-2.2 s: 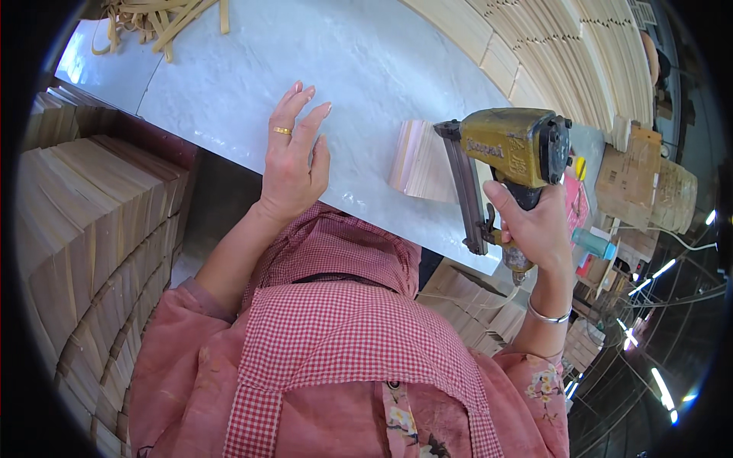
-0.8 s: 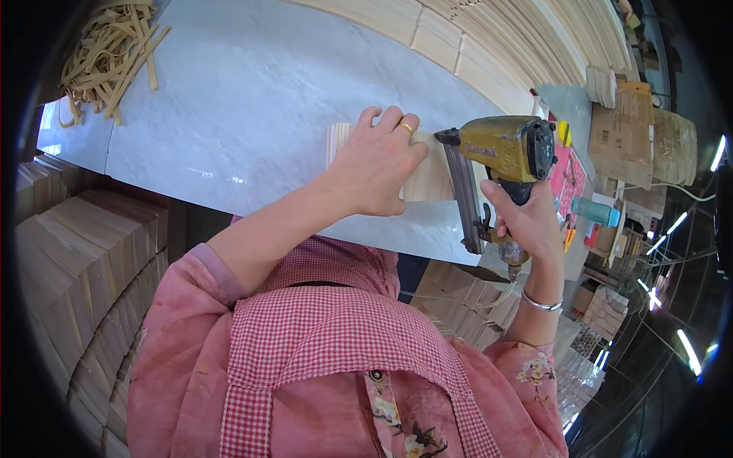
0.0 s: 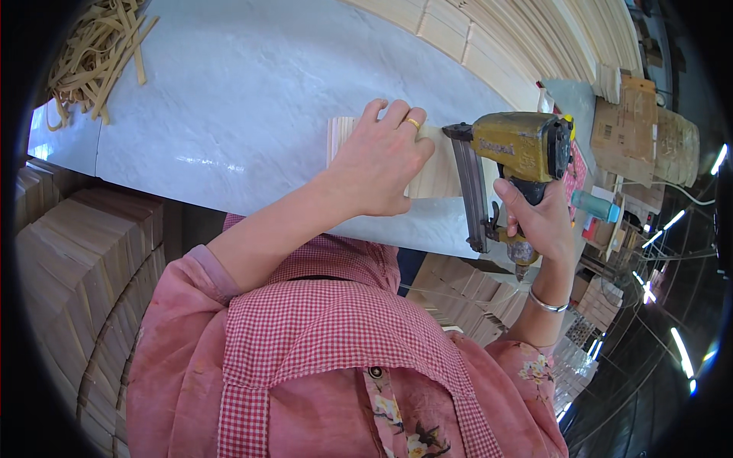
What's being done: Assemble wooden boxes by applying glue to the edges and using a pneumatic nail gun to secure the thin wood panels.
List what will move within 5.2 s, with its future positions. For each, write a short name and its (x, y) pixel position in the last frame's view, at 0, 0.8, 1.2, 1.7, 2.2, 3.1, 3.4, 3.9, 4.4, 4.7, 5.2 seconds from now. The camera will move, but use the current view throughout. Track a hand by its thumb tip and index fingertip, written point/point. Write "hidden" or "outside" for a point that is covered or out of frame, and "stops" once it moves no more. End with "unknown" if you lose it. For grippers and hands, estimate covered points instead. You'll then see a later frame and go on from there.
yellow pneumatic nail gun: (513, 160) (517, 160) (545, 194) (517, 207) (523, 231) stops
wooden box with bottom panel: (401, 158) (400, 160) (416, 155) (443, 74) (415, 113) (405, 115) (352, 72) (311, 82) hidden hidden hidden
left hand: (400, 186)/(408, 156) (399, 185)/(407, 156) (400, 180)/(413, 147) (417, 86)/(433, 87) (364, 69)/(415, 63) (362, 109)/(388, 84) (286, 101)/(348, 77) (236, 165)/(281, 106) unknown
right hand: (498, 182)/(504, 180) (500, 182)/(508, 182) (526, 201)/(534, 202) (506, 217)/(521, 214) (459, 237)/(497, 234) (419, 247)/(424, 252) (435, 249)/(441, 232) (349, 256)/(341, 198) (310, 333)/(296, 299) (272, 295)/(244, 250) (261, 258)/(240, 223)

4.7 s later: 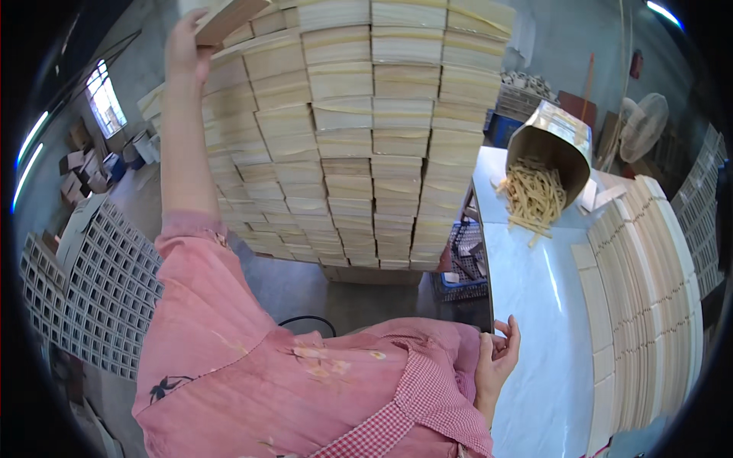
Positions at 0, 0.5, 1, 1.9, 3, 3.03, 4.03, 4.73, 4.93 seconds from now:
wooden box with bottom panel: (233, 18) (272, 26) (282, 20) hidden hidden hidden hidden hidden hidden
pink wiping cloth: hidden hidden hidden outside (509, 358) (508, 369) outside outside outside
grooved folding wooden frame strip: (598, 326) (598, 326) (598, 326) (598, 326) (598, 326) (598, 326) (598, 326) (563, 352) (557, 358)
left hand: (205, 6)/(211, 7) outside (244, 65)/(252, 63) (447, 181)/(454, 179) (521, 289)/(524, 290) (520, 283)/(524, 284) (527, 253)/(533, 241) (547, 230)/(562, 222) (573, 258)/(591, 261)
right hand: (484, 338)/(510, 316) (481, 334)/(496, 319) (471, 344)/(481, 331) outside (491, 350)/(509, 343) (490, 359)/(509, 351) outside (568, 434)/(579, 432) (569, 434)/(580, 433)

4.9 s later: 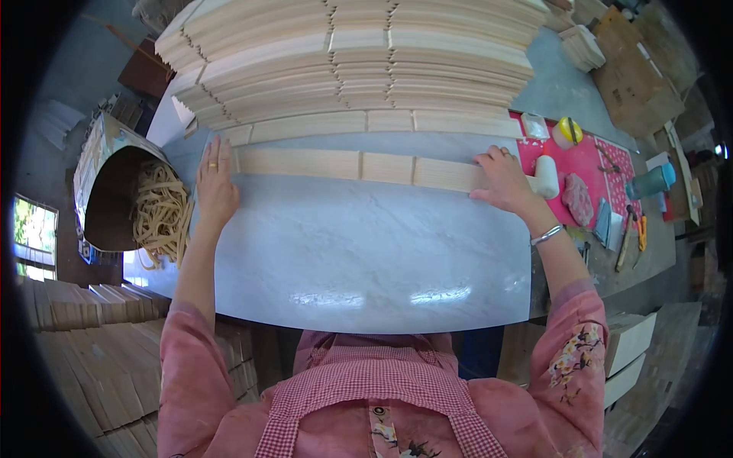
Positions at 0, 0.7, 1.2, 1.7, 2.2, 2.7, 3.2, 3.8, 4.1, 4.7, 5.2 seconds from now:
grooved folding wooden frame strip: (364, 167) (402, 174) (376, 236) (367, 245) (365, 245) (347, 260) (382, 245) (399, 295) (411, 281) (405, 256) (409, 269)
tan rubber band: hidden hidden hidden hidden hidden hidden (195, 245) (345, 177) (330, 249) (323, 289) (399, 263)
left hand: (225, 174)/(232, 146) (258, 225)/(254, 216) (294, 239)/(294, 228) (307, 247)/(305, 233) (320, 291)/(293, 232) (324, 293)/(305, 249) (335, 293)/(325, 284) (342, 318)/(333, 257) (344, 319)/(330, 257) (336, 304)/(324, 249) (340, 315)/(328, 257)
right hand: (477, 182)/(482, 166) (490, 233)/(480, 214) (424, 281)/(414, 272) (372, 275)/(379, 268) (375, 275)/(370, 263) (306, 294)/(292, 289) (194, 241)/(195, 239) (354, 178)/(358, 175) (342, 242)/(346, 237) (319, 345)/(322, 338) (507, 300)/(505, 282)

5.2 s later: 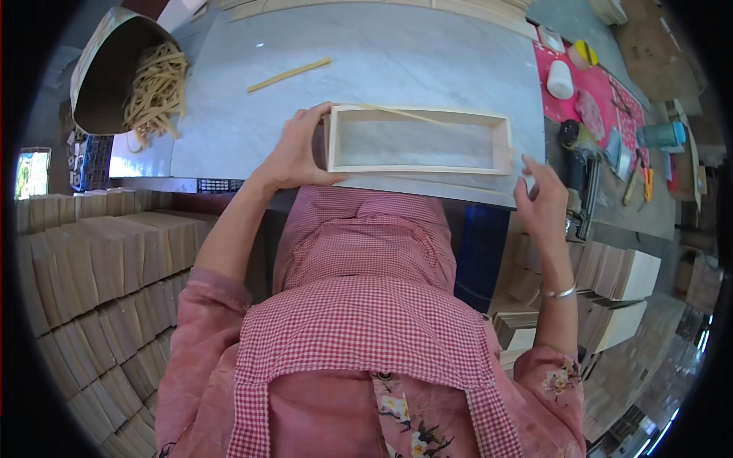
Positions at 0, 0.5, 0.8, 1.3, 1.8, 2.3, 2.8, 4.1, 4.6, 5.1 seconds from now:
grooved folding wooden frame strip: (419, 141) (423, 145) (429, 145) (421, 145) (421, 145) (409, 127) (389, 105) stops
tan rubber band: (412, 116) (421, 175) (426, 176) (421, 174) (415, 180) (409, 120) (385, 137) stops
white glue bottle with red nozzle: (560, 80) (560, 80) (560, 80) (560, 80) (560, 80) (560, 80) (560, 80) (400, 122) (362, 120) (358, 82)
left hand: (338, 176)/(335, 106) (339, 175)/(341, 106) (324, 146)/(324, 119) (332, 149)/(337, 135) (323, 161)/(329, 141) (287, 114)/(293, 119) (291, 102)/(303, 109) (254, 164)/(262, 184) (233, 191)/(245, 208) (262, 237)/(269, 247)
right hand: (524, 183)/(523, 161) (505, 172)/(509, 140) (512, 175)/(513, 151) (513, 173)/(512, 154) (506, 187)/(501, 170) (535, 151)/(519, 139) (477, 127)/(473, 126) (410, 127)/(431, 98) (367, 129)/(390, 90) (359, 92)/(385, 59)

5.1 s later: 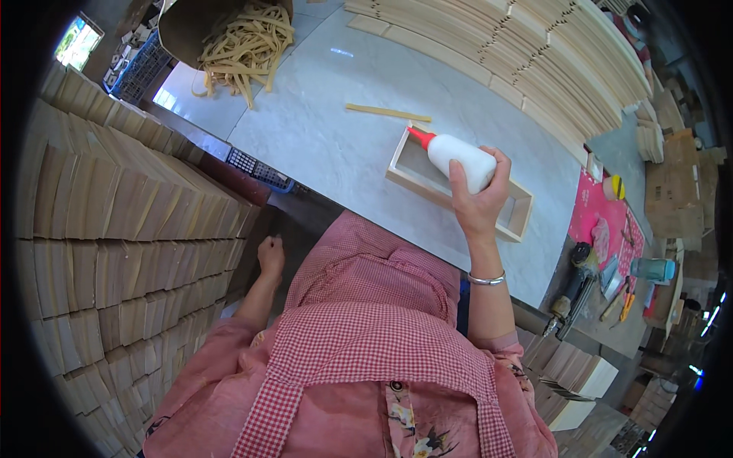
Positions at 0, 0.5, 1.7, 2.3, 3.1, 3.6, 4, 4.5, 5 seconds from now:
white glue bottle with red nozzle: (459, 160) (480, 168) (533, 211) (558, 239) (538, 269) (449, 205) (477, 229) (520, 263) (545, 284)
left hand: (275, 238)/(277, 250) (287, 245)/(286, 260) (297, 245)/(291, 254) (296, 247)/(290, 254) (294, 251)/(287, 256) (283, 259)/(280, 268) (282, 258)/(288, 262) (291, 255)/(286, 260) (294, 251)/(286, 255)
right hand: (452, 166)/(483, 150) (475, 172)/(505, 158) (531, 211)/(556, 205) (558, 239)/(579, 237) (539, 275)/(559, 268) (443, 211)/(477, 195) (472, 231)/(504, 217) (518, 266)/(544, 258) (545, 286)/(566, 283)

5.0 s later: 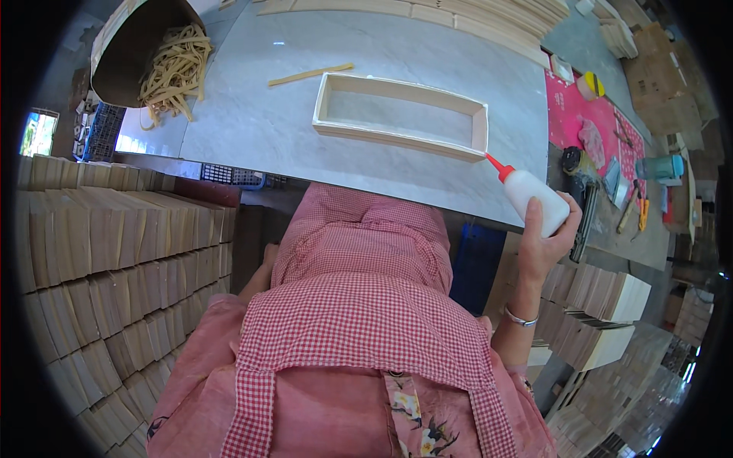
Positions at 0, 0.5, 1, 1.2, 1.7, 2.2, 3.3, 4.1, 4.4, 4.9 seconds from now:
white glue bottle with red nozzle: (534, 200) (570, 143) (571, 99) stops
thin rectangular wood panel: hidden (615, 343) (615, 343) (615, 343) (612, 346) (628, 349) (384, 147) (354, 109) (336, 110) (318, 92)
left hand: (288, 242)/(283, 249) (280, 245)/(274, 246) (285, 233)/(274, 232) (298, 215)/(289, 212) (290, 202)/(288, 197) (266, 210)/(268, 204) (303, 154)/(315, 149) (280, 125)/(290, 118) (269, 124)/(281, 119) (254, 115)/(265, 111)
right hand: (533, 203)/(559, 194) (568, 146)/(580, 157) (563, 97)/(576, 109) (581, 136)/(596, 136) (612, 331)/(601, 356) (635, 337)/(625, 360) (458, 199)/(451, 138) (424, 153)/(422, 92) (494, 189)/(530, 148) (587, 355)/(604, 347)

